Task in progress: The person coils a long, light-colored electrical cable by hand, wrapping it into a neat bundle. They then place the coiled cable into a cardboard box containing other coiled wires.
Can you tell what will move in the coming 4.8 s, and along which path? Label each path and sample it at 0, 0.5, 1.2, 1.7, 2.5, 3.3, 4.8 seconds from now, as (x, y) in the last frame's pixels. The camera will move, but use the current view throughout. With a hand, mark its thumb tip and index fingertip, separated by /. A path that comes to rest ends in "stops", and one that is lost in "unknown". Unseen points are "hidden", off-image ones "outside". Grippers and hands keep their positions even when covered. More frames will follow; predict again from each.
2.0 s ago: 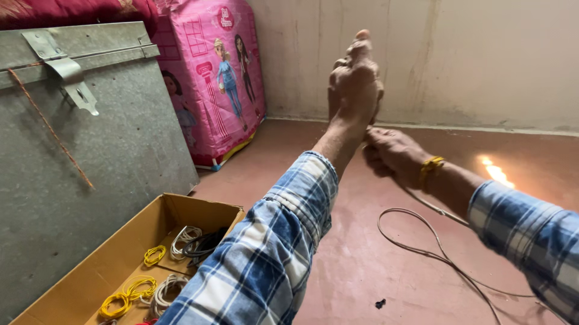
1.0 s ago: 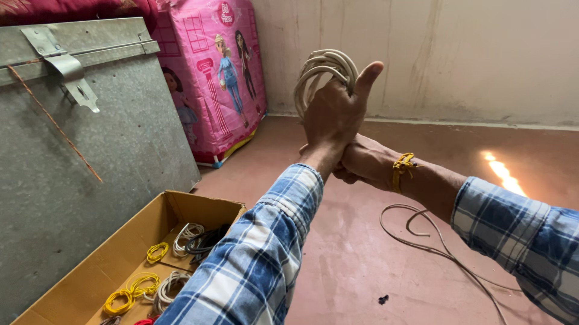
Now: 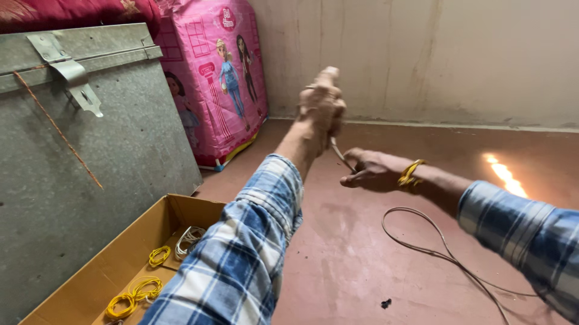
light beige electrical cable: (332, 137) (362, 145) (378, 154) (377, 151) (382, 148) (377, 128) (372, 100)
left hand: (328, 68)/(330, 94) (386, 109)/(367, 131) (401, 101)/(373, 129) (397, 83)/(365, 109) (400, 78)/(388, 103) (401, 68)/(407, 105) (369, 49)/(369, 76)
right hand: (345, 172)/(345, 157) (369, 91)/(363, 105) (392, 85)/(381, 120) (408, 67)/(386, 107) (412, 61)/(383, 89) (398, 82)/(401, 102) (377, 126)/(371, 133)

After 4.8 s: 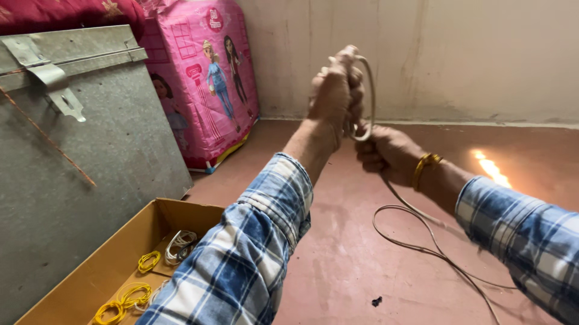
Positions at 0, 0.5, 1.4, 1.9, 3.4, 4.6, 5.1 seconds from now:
light beige electrical cable: (358, 101) (296, 69) (310, 112) (337, 147) (366, 113) (374, 119) (366, 112)
left hand: (353, 50)/(354, 77) (327, 56)/(325, 78) (333, 123)/(326, 141) (347, 96)/(338, 144) (357, 60)/(352, 91) (366, 64)/(354, 95) (350, 61)/(339, 93)
right hand: (364, 126)/(358, 134) (313, 152)/(320, 169) (338, 146)/(347, 139) (357, 121)/(371, 119) (362, 115)/(361, 134) (372, 145)/(387, 170) (390, 144)/(385, 147)

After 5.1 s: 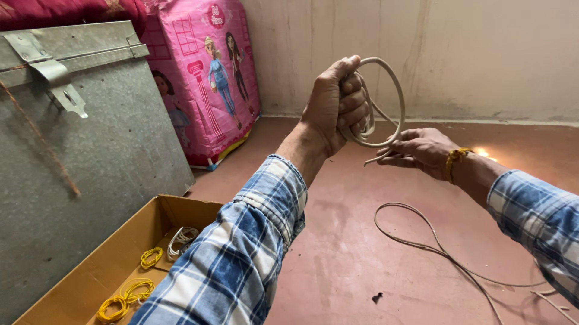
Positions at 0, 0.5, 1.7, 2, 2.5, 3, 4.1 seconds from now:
light beige electrical cable: (369, 107) (373, 110) (382, 129) (368, 122) (367, 134) (373, 133) (384, 125)
left hand: (354, 54)/(342, 86) (362, 60)/(350, 90) (380, 80)/(372, 99) (365, 68)/(344, 97) (385, 71)/(377, 102) (382, 74)/(375, 97) (376, 70)/(366, 94)
right hand: (394, 140)/(389, 142) (423, 114)/(407, 129) (411, 48)/(360, 94) (393, 46)/(371, 94) (381, 55)/(380, 101) (398, 56)/(368, 95) (396, 91)/(388, 96)

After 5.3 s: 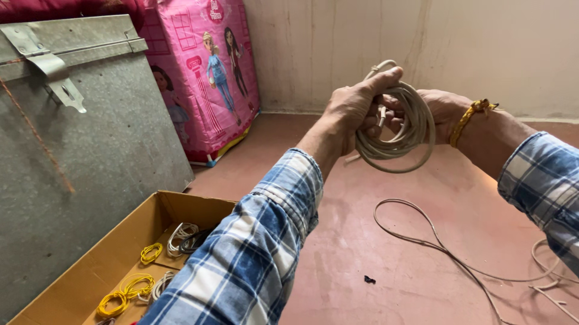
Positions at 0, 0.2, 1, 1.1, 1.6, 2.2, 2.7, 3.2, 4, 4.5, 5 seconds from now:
light beige electrical cable: (394, 125) (394, 125) (389, 119) (390, 116) (386, 121) (381, 125) (371, 122) (353, 107) (292, 124) (299, 132) (354, 103)
left hand: (396, 71)/(387, 94) (391, 71)/(383, 97) (383, 69)/(377, 89) (385, 66)/(381, 86) (383, 66)/(385, 89) (376, 74)/(375, 90) (367, 76)/(363, 87) (348, 67)/(342, 87) (282, 88)/(277, 107) (291, 89)/(282, 109) (335, 53)/(332, 71)
right hand: (388, 95)/(385, 107) (396, 99)/(392, 106) (391, 85)/(372, 96) (400, 67)/(372, 87) (393, 85)/(381, 93) (386, 93)/(374, 97) (371, 91)/(372, 90) (351, 91)/(351, 113) (315, 124)/(329, 150) (343, 118)/(365, 142) (424, 83)/(444, 112)

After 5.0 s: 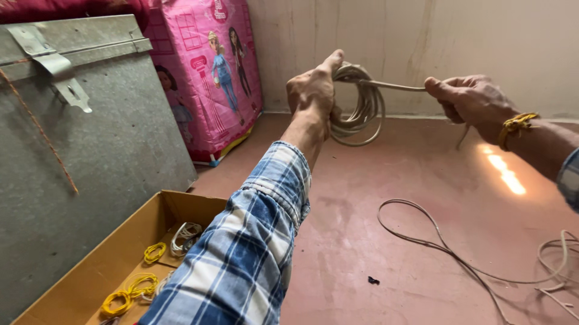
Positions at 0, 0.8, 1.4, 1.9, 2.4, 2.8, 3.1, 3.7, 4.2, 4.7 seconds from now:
light beige electrical cable: (356, 103) (347, 117) (350, 119) (354, 111) (366, 107) (375, 106) (374, 107) (382, 111) (382, 112) (375, 119)
left hand: (338, 52)/(335, 71) (327, 76)/(325, 92) (373, 90)/(356, 90) (345, 64)/(346, 76) (349, 61)/(350, 74) (361, 60)/(363, 71) (359, 59)/(359, 71) (365, 65)/(366, 76) (366, 68)/(362, 83) (362, 76)/(362, 86)
right hand: (427, 83)/(448, 112) (353, 113)/(367, 84) (364, 126)/(370, 117) (387, 109)/(380, 106) (393, 102)/(385, 88) (382, 122)/(380, 120) (374, 120)/(368, 120) (392, 104)/(384, 106) (396, 98)/(390, 97) (386, 109)/(379, 111)

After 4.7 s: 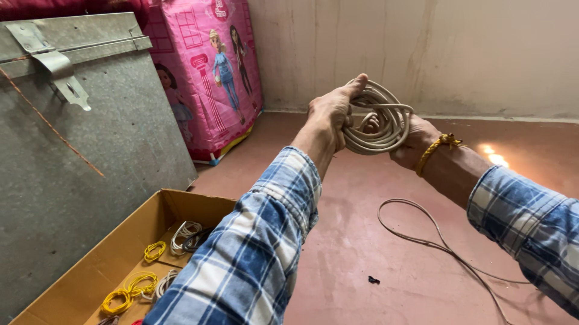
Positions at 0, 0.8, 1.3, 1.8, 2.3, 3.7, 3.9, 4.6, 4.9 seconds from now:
light beige electrical cable: (376, 118) (375, 119) (387, 120) (356, 121) (352, 112) (350, 86) (359, 77) (360, 62) (357, 83)
left hand: (363, 75)/(363, 84) (359, 75)/(362, 87) (366, 75)/(366, 94) (348, 79)/(342, 94) (351, 82)/(329, 92) (320, 43)/(325, 61) (323, 33)/(331, 50) (326, 21)/(334, 37) (325, 43)/(331, 63)
right hand: (387, 108)/(380, 110) (382, 121)/(377, 124) (379, 125)/(377, 127) (421, 109)/(429, 105) (349, 127)/(353, 121) (386, 107)/(386, 133) (398, 101)/(387, 122) (403, 61)/(362, 71) (376, 80)/(358, 90)

